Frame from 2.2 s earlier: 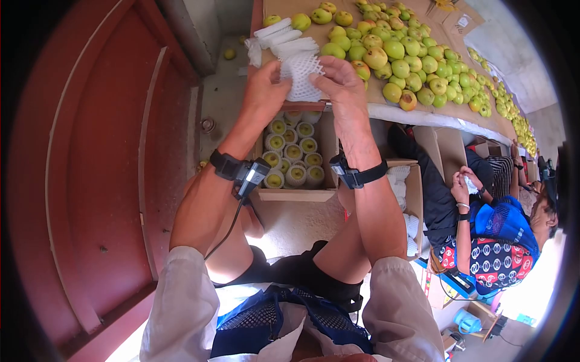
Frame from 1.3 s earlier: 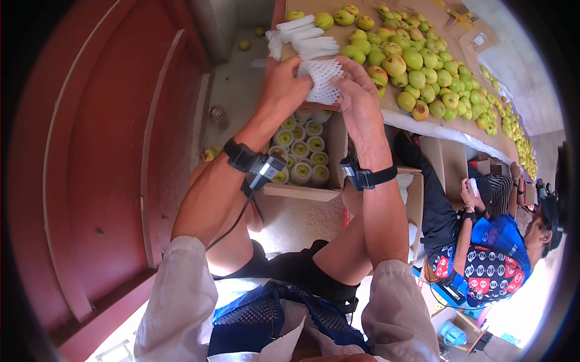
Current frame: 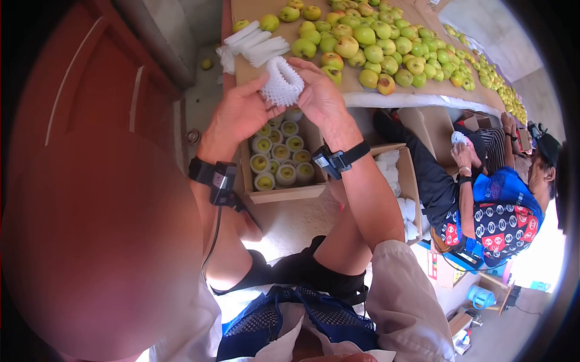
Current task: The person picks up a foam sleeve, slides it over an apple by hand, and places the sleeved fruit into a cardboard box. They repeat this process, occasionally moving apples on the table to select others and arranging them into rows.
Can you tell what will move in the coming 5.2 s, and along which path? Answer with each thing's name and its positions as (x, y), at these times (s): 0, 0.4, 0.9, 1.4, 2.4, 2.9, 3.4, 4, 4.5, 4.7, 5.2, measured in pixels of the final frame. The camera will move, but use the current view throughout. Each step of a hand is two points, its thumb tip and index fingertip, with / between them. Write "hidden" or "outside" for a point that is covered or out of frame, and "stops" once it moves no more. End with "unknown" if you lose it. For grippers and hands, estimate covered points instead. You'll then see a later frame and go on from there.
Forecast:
white foam net sleeve: (282, 83) (251, 65) (227, 58) (226, 59) (220, 59) (231, 58) (265, 72) (275, 75) (280, 95) (278, 101) (280, 71)
green apple: (332, 75) (332, 75) (326, 74) (322, 64) (276, 72) stops
left hand: (262, 74)/(276, 69) (231, 58)/(243, 51) (210, 50)/(222, 39) (205, 50)/(218, 39) (202, 52)/(216, 41) (212, 51)/(227, 41) (244, 57)/(262, 50) (252, 58)/(267, 46) (265, 80)/(278, 73) (263, 86)/(276, 84) (264, 58)/(271, 59)
right hand: (298, 69)/(289, 60) (334, 54)/(349, 53) (316, 82)/(339, 65) (332, 57)/(320, 63) (274, 86)/(288, 56) (299, 75)/(305, 52) (288, 54)/(272, 56) (297, 57)/(280, 59) (294, 77)/(286, 81) (295, 88)/(283, 88) (296, 56)/(293, 57)

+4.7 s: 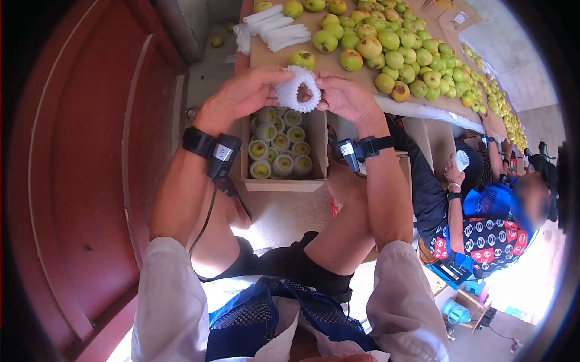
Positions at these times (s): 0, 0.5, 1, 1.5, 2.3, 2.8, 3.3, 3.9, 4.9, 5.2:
white foam net sleeve: (299, 90) (305, 60) (304, 56) (304, 60) (304, 63) (303, 55) (303, 52) stops
green apple: (302, 62) (302, 62) (302, 62) (305, 56) (304, 56) (303, 48) (303, 45) (300, 43) (302, 43) (305, 45)
left hand: (288, 72)/(299, 72) (292, 45)/(297, 47) (293, 40)/(295, 49) (290, 45)/(285, 52) (287, 47)/(282, 52) (283, 39)/(284, 44) (282, 37)/(280, 41) (276, 37)/(283, 42) (276, 34)/(276, 34) (279, 34)/(280, 38)
right hand: (317, 80)/(305, 77) (323, 49)/(319, 49) (318, 43)/(317, 45) (318, 46)/(321, 48) (319, 50)/(322, 55) (321, 39)/(321, 43) (323, 34)/(326, 35) (324, 27)/(324, 29) (330, 31)/(326, 33) (330, 40)/(322, 38)

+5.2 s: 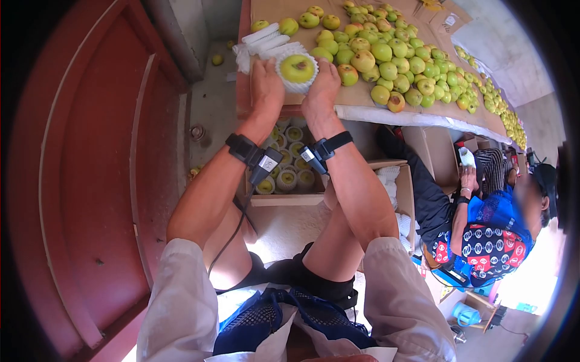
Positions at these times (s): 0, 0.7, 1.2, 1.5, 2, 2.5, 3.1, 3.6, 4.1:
white foam net sleeve: (297, 71) (308, 73) (290, 78) (283, 93) (274, 130) (270, 151) (294, 139) (301, 138) (302, 138)
green apple: (297, 69) (308, 69) (291, 76) (285, 92) (280, 129) (274, 149) (298, 137) (303, 137) (304, 137)
left hand: (272, 58)/(273, 60) (308, 71)/(307, 58) (288, 83)/(271, 62) (284, 97)/(270, 72) (280, 137)/(295, 113) (244, 134)/(243, 123) (265, 142)/(266, 140) (281, 142)/(285, 140) (272, 145)/(280, 144)
right hand: (323, 59)/(314, 58) (338, 61)/(325, 57) (322, 60)/(315, 57) (298, 115)/(308, 69) (274, 149)/(274, 106) (279, 163)/(272, 134) (290, 137)/(299, 134) (294, 136)/(302, 136) (296, 137)/(299, 137)

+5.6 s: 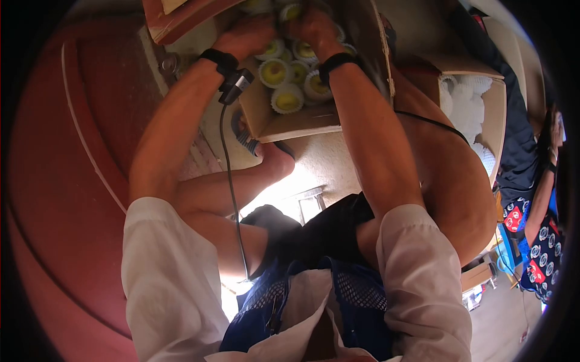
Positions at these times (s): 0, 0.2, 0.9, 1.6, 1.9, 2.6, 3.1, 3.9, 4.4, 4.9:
left hand: (257, 41)/(275, 36) (261, 41)/(274, 36) (265, 42)/(264, 35) (266, 59)/(278, 42) (273, 76)/(282, 68) (274, 174)/(276, 139) (264, 79)/(262, 10) unknown
right hand: (307, 28)/(306, 26) (301, 24)/(301, 25) (286, 19)/outside (285, 23)/(301, 7) (290, 21)/(294, 8) (289, 34)/(313, 13) (278, 38)/(286, 30) (231, 79)/(252, 62) unknown

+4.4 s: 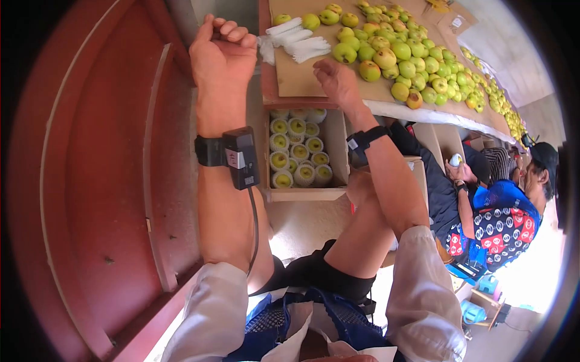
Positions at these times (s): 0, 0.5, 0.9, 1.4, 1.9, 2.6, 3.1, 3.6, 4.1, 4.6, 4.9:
white foam net sleeve: (312, 53) (311, 51) (310, 61) (323, 65) (321, 65) (342, 50) (341, 64) (337, 65) (331, 65) (327, 51) (333, 55)
white foam net sleeve: (306, 45) (302, 45) (300, 55) (311, 59) (301, 55) hidden hidden hidden hidden hidden hidden
left hand: (211, 18)/(216, 23) (208, 21)/(214, 25) (223, 20)/(229, 27) (313, 56)/(316, 59) (296, 66)/(286, 58) (336, 43)/(337, 41) (347, 64)/(339, 56) (333, 61)/(326, 54) (330, 66)/(324, 53) (320, 59)/(316, 48) (320, 58)/(320, 46)
right hand: (317, 71)/(317, 66) (306, 57)/(306, 48) (315, 59)/(316, 53) (330, 71)/(328, 64) (328, 68)/(326, 60) (360, 62)/(356, 52) (354, 60)/(349, 56) (349, 59)/(349, 52) (344, 71)/(340, 56) (358, 51)/(348, 53) (355, 60)/(350, 53)

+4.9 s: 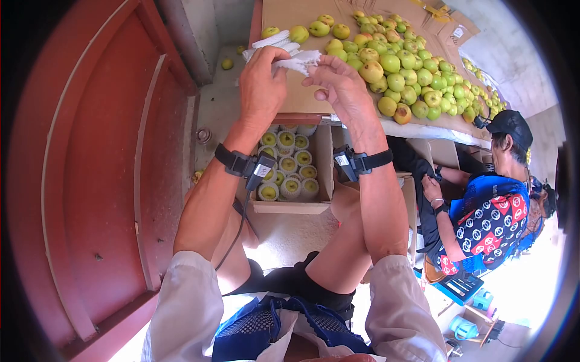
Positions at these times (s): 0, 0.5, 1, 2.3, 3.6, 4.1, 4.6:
white foam net sleeve: (299, 62) (315, 65) (311, 60) (307, 66) (318, 63) (315, 68) (311, 73)
left hand: (283, 67)/(283, 55) (292, 79)/(305, 64) (306, 75)/(303, 53) (291, 60)/(298, 56) (295, 61)/(302, 54) (292, 60)/(302, 54) (297, 70)/(303, 65)
right hand: (317, 66)/(315, 60) (326, 67)/(316, 59) (312, 69)/(316, 55) (327, 57)/(320, 60) (340, 58)/(330, 56) (339, 58)/(323, 56) (328, 59)/(314, 56)

